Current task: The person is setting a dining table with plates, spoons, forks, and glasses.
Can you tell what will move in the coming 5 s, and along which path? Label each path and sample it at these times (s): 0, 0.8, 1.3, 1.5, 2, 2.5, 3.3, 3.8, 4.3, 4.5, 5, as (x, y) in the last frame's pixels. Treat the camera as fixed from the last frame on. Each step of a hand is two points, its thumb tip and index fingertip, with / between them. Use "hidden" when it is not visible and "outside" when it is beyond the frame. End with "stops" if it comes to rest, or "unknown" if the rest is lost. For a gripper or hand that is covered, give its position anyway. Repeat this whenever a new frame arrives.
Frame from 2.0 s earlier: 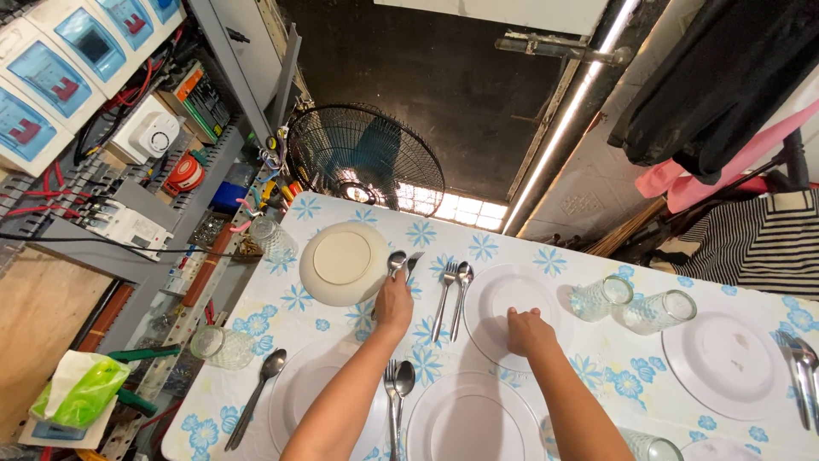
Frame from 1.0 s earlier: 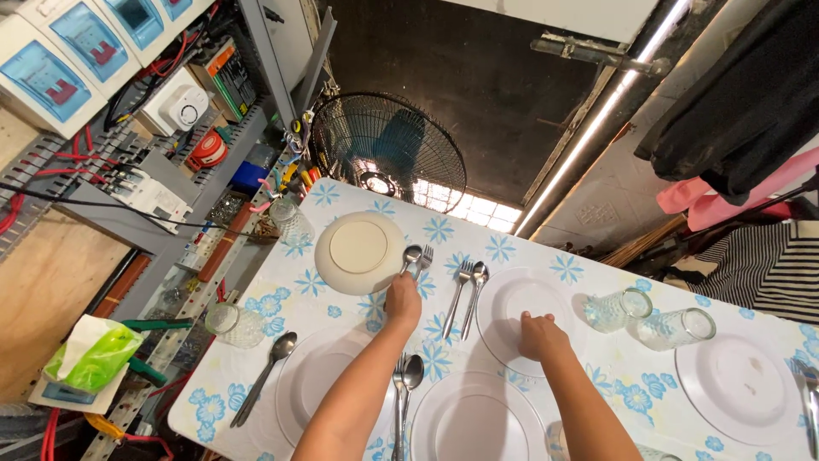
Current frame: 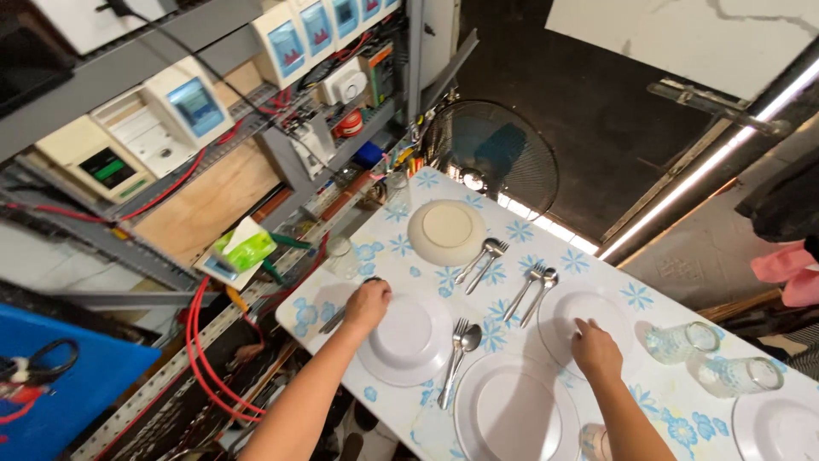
metal fork: (453, 360) (451, 356) (456, 358) (457, 371) (476, 373) (475, 380) (479, 366) (462, 370) stops
left hand: (390, 295)/(389, 294) (396, 340)/(403, 311) (393, 345)/(405, 318) (399, 345)/(407, 325) (454, 383)/(466, 373) (456, 378)/(465, 360) (445, 359)/(449, 349) (450, 362)/(453, 357) (447, 361)/(445, 352) (469, 359)/(470, 353) outside
right hand: (578, 334)/(574, 317) (458, 361)/(460, 365) (454, 375)/(458, 374) (468, 367)/(470, 370) (475, 379)/(486, 366) (473, 388)/(485, 370) (481, 372)/(485, 372) (484, 371)/(487, 373) (525, 438)/(528, 440) outside outside

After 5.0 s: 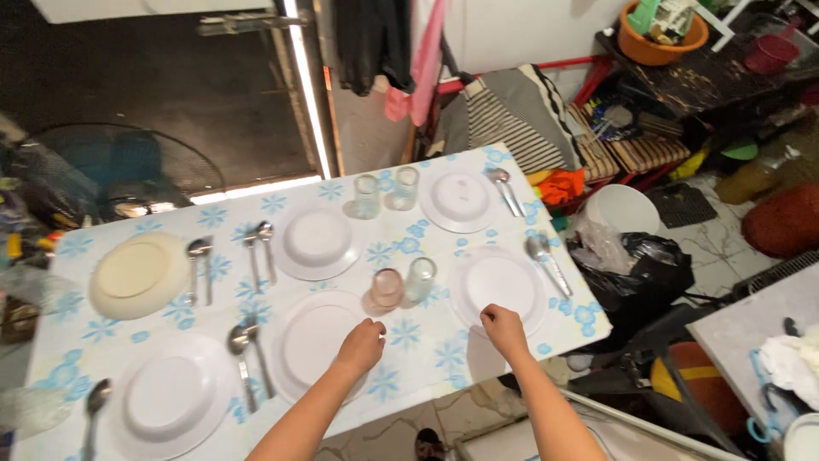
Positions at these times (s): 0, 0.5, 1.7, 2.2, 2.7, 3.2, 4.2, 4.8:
left hand: (383, 341)/(385, 336) (403, 328)/(403, 323) (409, 326)/(412, 325) (412, 324)/(414, 323) (409, 325)/(411, 325) stops
right hand: (482, 314)/(483, 313) (555, 275)/(553, 276) (548, 266)/(546, 266) (559, 261)/(566, 258) (554, 265)/(560, 260) (562, 255)/(567, 257) (544, 267)/(547, 265) (550, 268)/(553, 265)

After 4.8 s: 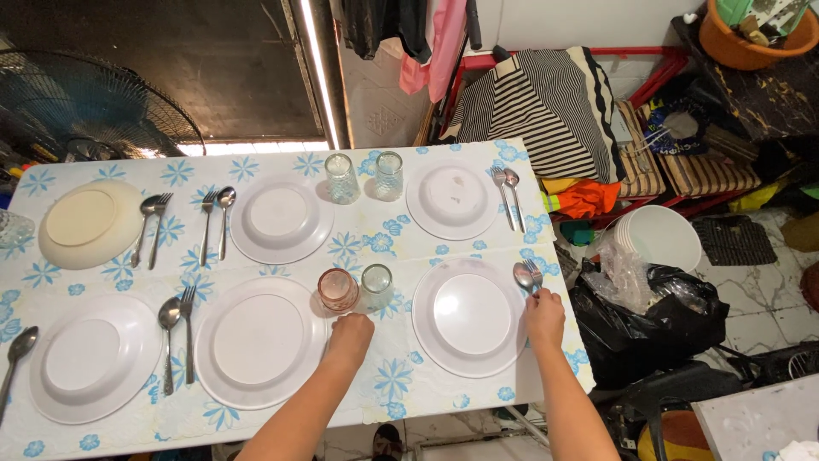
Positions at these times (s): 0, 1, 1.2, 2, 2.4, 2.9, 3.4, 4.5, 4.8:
metal spoon: (531, 291) (532, 296) (533, 295) (536, 293) (544, 292) (555, 292) stops
metal fork: (537, 284) (546, 285) (546, 285) (549, 285) (555, 285) (563, 286) stops
white plate with red floral rim: (280, 218) (280, 218) (280, 218) (280, 218) (280, 218) (280, 218) (280, 218) (273, 199) (221, 161)
metal fork: (206, 227) (206, 227) (206, 227) (206, 227) (206, 227) (206, 227) (206, 227) (206, 227) (209, 207)
left hand: (351, 335)/(356, 334) (351, 337)/(356, 334) (350, 335)/(356, 332) (354, 341)/(358, 339) (365, 367)/(358, 358) (236, 340)/(234, 329) (237, 285)/(235, 278) (257, 234)/(254, 209) (231, 226)/(214, 215)
right hand: (530, 297)/(536, 294) (540, 289)/(546, 287) (530, 294)/(536, 290) (538, 290)/(551, 284) (534, 277)/(536, 275) (428, 250)/(428, 244) (329, 245)/(331, 243) (316, 195)/(324, 197) (242, 185)/(245, 184)

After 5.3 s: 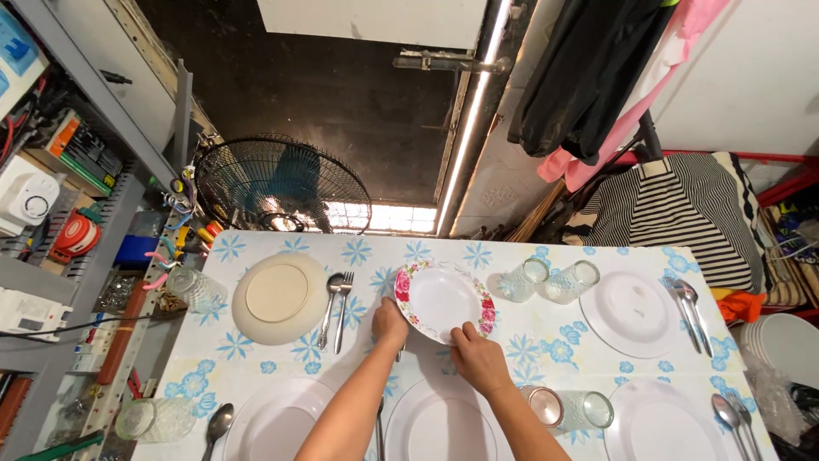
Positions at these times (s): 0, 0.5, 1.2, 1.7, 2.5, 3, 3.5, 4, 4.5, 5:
metal spoon: (403, 341) (356, 297) (422, 307) (503, 324) (507, 305) (512, 303) (516, 301) (513, 290) (522, 296) (528, 304)
metal fork: (397, 346) (352, 300) (418, 307) (498, 324) (502, 306) (499, 288) (498, 289) (493, 288) (491, 306) (488, 289)
clear textured drinking glass: (523, 280) (523, 280) (523, 280) (529, 277) (543, 259) (548, 254) (554, 253) stops
left hand: (400, 304)/(392, 305) (361, 310)/(357, 309) (426, 314)/(424, 312) (506, 340)/(499, 339) (512, 319)/(506, 315) (497, 299)/(497, 298) (502, 311)/(501, 300) (511, 320)/(507, 296) (525, 313)/(520, 305) (499, 299)/(496, 293)
right hand: (456, 347)/(457, 339) (448, 363)/(442, 347) (447, 339)/(446, 336) (542, 282)/(546, 261) (555, 263)/(563, 237) (563, 262)/(572, 234) (568, 259)/(578, 228) stops

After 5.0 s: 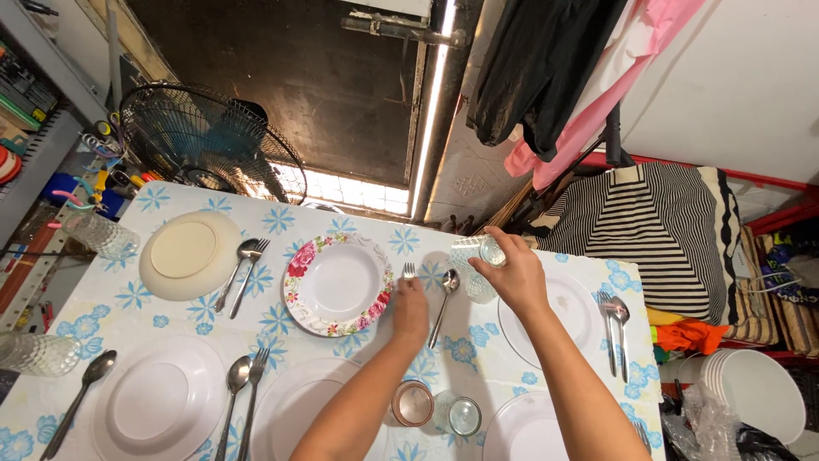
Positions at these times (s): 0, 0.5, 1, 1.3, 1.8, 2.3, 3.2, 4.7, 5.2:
white plate with red floral rim: (338, 284) (338, 284) (338, 284) (337, 283) (370, 287) (374, 294) stops
metal fork: (408, 282) (414, 283) (439, 288) (434, 301) stops
clear textured drinking glass: (476, 252) (476, 252) (473, 256) (469, 255) (445, 254) (348, 259) (289, 250) (277, 259) (277, 259)
left hand: (417, 294)/(415, 287) (416, 297)/(415, 285) (437, 303)/(436, 293) (371, 282)/(360, 266) (337, 297)/(316, 285) (300, 303)/(279, 291) (177, 308)/(170, 297) (425, 313)/(427, 306) (500, 311)/(501, 275)
right hand: (471, 261)/(489, 227) (469, 261)/(487, 227) (467, 264)/(484, 230) (463, 265)/(478, 231) (435, 263)/(451, 228) (326, 272)/(337, 232) (256, 259)/(275, 226) (542, 363)/(541, 347) (547, 364)/(536, 321)

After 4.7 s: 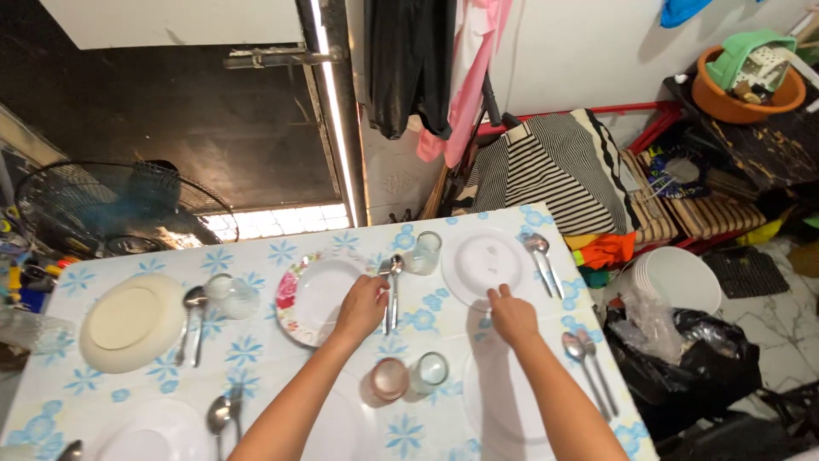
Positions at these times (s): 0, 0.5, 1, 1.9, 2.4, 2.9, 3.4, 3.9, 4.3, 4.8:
white plate with purple floral rim: (488, 270) (488, 270) (488, 270) (497, 260) (496, 259) (505, 261) (522, 241) (504, 273) (514, 277) (514, 277)
left hand: (384, 294)/(385, 287) (450, 274)/(441, 243) (445, 272)/(440, 247) (440, 279)/(437, 249) (441, 280)/(438, 249) (444, 280)/(438, 250) (443, 279)/(440, 247) (444, 281)/(440, 247) (452, 294)/(447, 253) (319, 323)/(315, 323)
right hand: (499, 307)/(495, 295) (506, 309)/(486, 276) (498, 304)/(472, 281) (495, 303)/(477, 287) (499, 294)/(475, 272) (499, 286)/(482, 267) (554, 254)/(556, 251) (530, 292)/(530, 307) (537, 281)/(542, 286) (457, 292)/(455, 283)

